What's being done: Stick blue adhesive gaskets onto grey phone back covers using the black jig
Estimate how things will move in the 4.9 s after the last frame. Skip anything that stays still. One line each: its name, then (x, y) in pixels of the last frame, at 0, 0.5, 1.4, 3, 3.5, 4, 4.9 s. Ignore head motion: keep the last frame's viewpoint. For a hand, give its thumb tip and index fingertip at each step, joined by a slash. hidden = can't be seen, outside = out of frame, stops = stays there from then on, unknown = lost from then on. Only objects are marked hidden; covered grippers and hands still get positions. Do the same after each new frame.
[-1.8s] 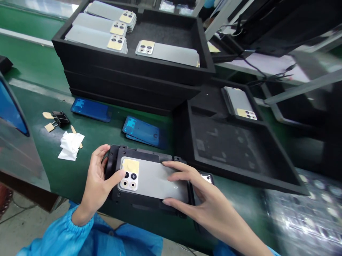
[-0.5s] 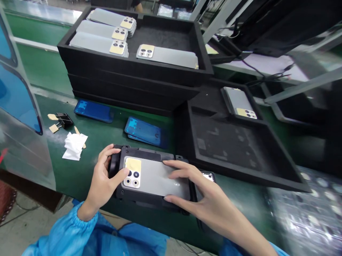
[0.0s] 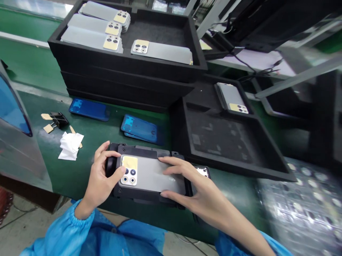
grey phone back cover: (152, 175) (148, 171) (149, 169) (154, 203) outside (122, 232) (90, 205)
left hand: (123, 166)/(119, 158) (123, 163)/(116, 156) (124, 159)/(109, 159) outside/(122, 198) outside/(150, 234) unknown
right hand: (163, 186)/(162, 177) (155, 197)/(149, 164) (163, 189)/(175, 167) (169, 225)/(170, 222) outside/(179, 255) (198, 224)/(201, 217) (111, 243)/outside

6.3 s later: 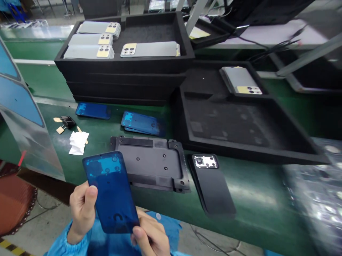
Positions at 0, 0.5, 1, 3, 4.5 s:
grey phone back cover: (111, 192) (156, 247) (126, 181) (135, 123) (135, 123)
clear sheet of blue gaskets: (26, 114) (26, 114) (26, 114) outside (27, 141)
blue adhesive gasket: (19, 101) (19, 101) (19, 101) outside (154, 161)
blue adhesive gasket: (7, 63) (7, 63) (7, 63) outside hidden
left hand: (92, 184)/(86, 209) (126, 251)/outside (118, 202)/(122, 223) outside (97, 181)/(104, 182)
right hand: (144, 233)/(137, 250) (160, 218)/(163, 203) (122, 224)/(135, 208) unknown

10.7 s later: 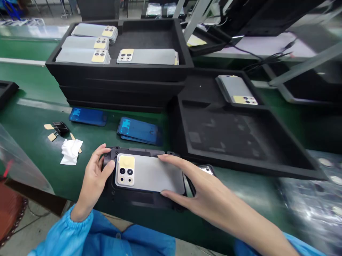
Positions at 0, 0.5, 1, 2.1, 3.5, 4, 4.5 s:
grey phone back cover: (150, 174) (148, 174) (147, 176) (146, 177) (143, 174) stops
left hand: (113, 158)/(109, 151) (119, 163)/(111, 154) (118, 165)/(111, 154) (118, 166)/(112, 158) (120, 166)/(109, 152) stops
right hand: (167, 186)/(157, 160) (165, 185)/(154, 161) (164, 186)/(155, 163) (164, 183)/(156, 167) (146, 204)/(139, 170) (160, 182)/(168, 162) (115, 209)/(129, 175)

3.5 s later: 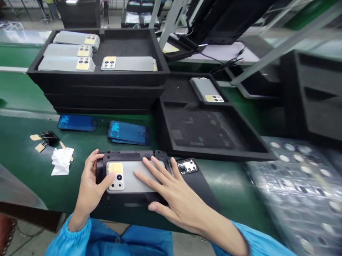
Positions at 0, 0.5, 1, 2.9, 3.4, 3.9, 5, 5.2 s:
grey phone back cover: (136, 176) (134, 174) (136, 175) outside (155, 253) outside (90, 211) (90, 210)
left hand: (114, 172)/(102, 158) (114, 169)/(102, 159) (115, 170)/(103, 159) (121, 254)/(164, 255) outside/(150, 239) outside (68, 185)/(103, 189) (70, 184)/(104, 189)
right hand: (142, 206)/(133, 174) (152, 182)/(158, 162) (113, 217)/(124, 180) (151, 228)/(172, 227) outside/(168, 252) (189, 225)/(191, 232) (108, 250)/outside (109, 247)/outside

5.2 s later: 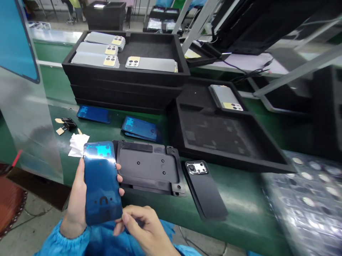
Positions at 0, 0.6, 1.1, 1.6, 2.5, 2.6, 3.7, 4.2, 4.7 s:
grey phone back cover: (103, 183) (99, 187) (131, 125) (137, 129) stops
clear sheet of blue gaskets: (26, 96) (26, 96) (26, 96) (21, 63) outside outside (53, 101) (50, 102) (48, 102)
blue adhesive gasket: (16, 48) (16, 48) (16, 48) (15, 54) outside outside (36, 201) (91, 204) (163, 163)
left hand: (87, 159)/(118, 166) (74, 185)/(103, 163) (48, 190)/(39, 161) outside outside/(5, 192) (6, 201)/(11, 203) (48, 222)/(44, 227) unknown
right hand: (119, 211)/(111, 231) (124, 245)/(135, 202) (138, 150)/(140, 133) (143, 131)/(144, 128) outside outside (45, 229)/(41, 196) (97, 187)/(78, 180) (159, 158)/(213, 148)

